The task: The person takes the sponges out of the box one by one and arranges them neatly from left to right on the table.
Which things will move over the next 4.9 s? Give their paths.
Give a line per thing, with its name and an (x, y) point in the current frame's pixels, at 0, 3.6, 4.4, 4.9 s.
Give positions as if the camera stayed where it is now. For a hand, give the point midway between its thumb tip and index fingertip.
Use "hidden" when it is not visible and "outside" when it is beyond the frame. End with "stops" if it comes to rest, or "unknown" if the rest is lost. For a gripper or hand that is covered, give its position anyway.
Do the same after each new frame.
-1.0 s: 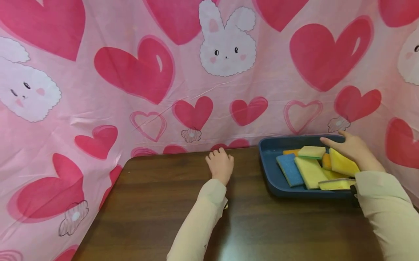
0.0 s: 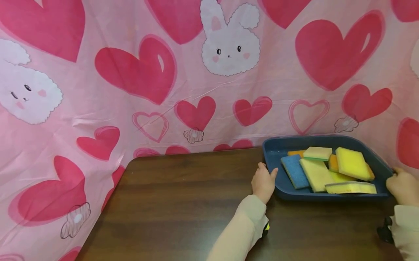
dark blue plastic tray: (329, 169) (280, 191) (271, 194) (263, 197)
left hand: (273, 169) (218, 195) (209, 198) (202, 200)
right hand: (401, 172) (342, 192) (327, 198) (320, 203)

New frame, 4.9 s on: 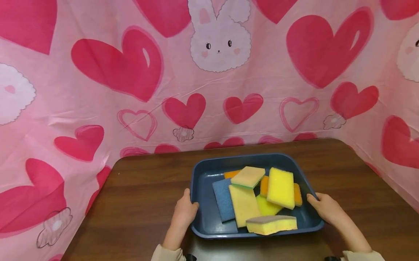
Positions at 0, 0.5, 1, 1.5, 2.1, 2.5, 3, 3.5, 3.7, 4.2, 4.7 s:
dark blue plastic tray: (254, 196) (246, 200) (242, 202) (239, 203) stops
bright yellow sponge: (281, 188) (281, 188) (281, 188) (281, 188) (281, 188) (281, 188) (259, 193) (258, 191) (258, 191) (260, 193) (258, 195)
left hand: (192, 201) (185, 207) (181, 208) (178, 209) stops
right hand: (310, 201) (303, 204) (300, 207) (297, 208) (295, 205) (297, 198) (279, 198) (275, 200) (275, 201) (276, 203) (275, 205)

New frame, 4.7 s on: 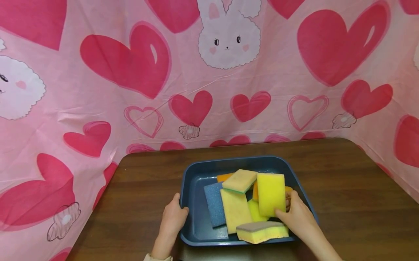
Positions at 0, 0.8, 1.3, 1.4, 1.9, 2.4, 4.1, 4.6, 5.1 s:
bright yellow sponge: (272, 195) (285, 180) (305, 150) (306, 146) (293, 148) (288, 154) stops
right hand: (282, 205) (297, 189) (318, 158) (319, 153) (307, 154) (302, 160) (305, 161) (308, 154) (289, 174)

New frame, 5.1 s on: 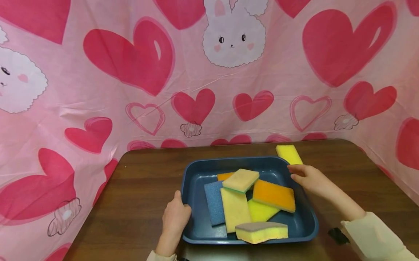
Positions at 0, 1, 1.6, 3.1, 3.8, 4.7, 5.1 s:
right hand: (292, 174) (279, 191) (279, 193) (281, 196) (285, 198) (290, 200) (293, 197)

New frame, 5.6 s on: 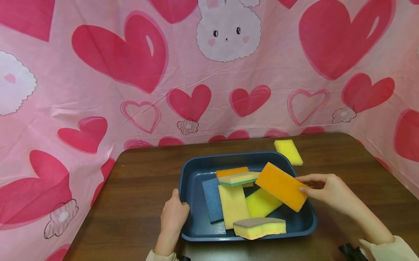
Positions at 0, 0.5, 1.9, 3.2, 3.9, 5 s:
orange sponge: (282, 187) (290, 167) (314, 148) (310, 149) (307, 151) (305, 151)
right hand: (299, 186) (311, 168) (332, 153) (326, 156) (325, 156) (323, 158)

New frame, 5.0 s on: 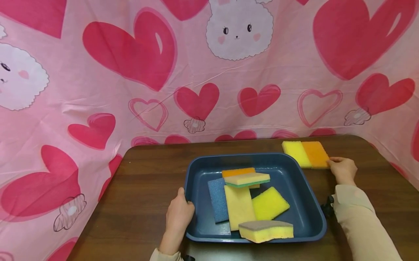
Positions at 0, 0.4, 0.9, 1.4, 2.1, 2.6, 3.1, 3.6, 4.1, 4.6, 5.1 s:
right hand: (334, 161) (334, 161) (334, 161) (341, 152) (315, 135) (282, 147) (268, 163) (265, 180) (262, 184) stops

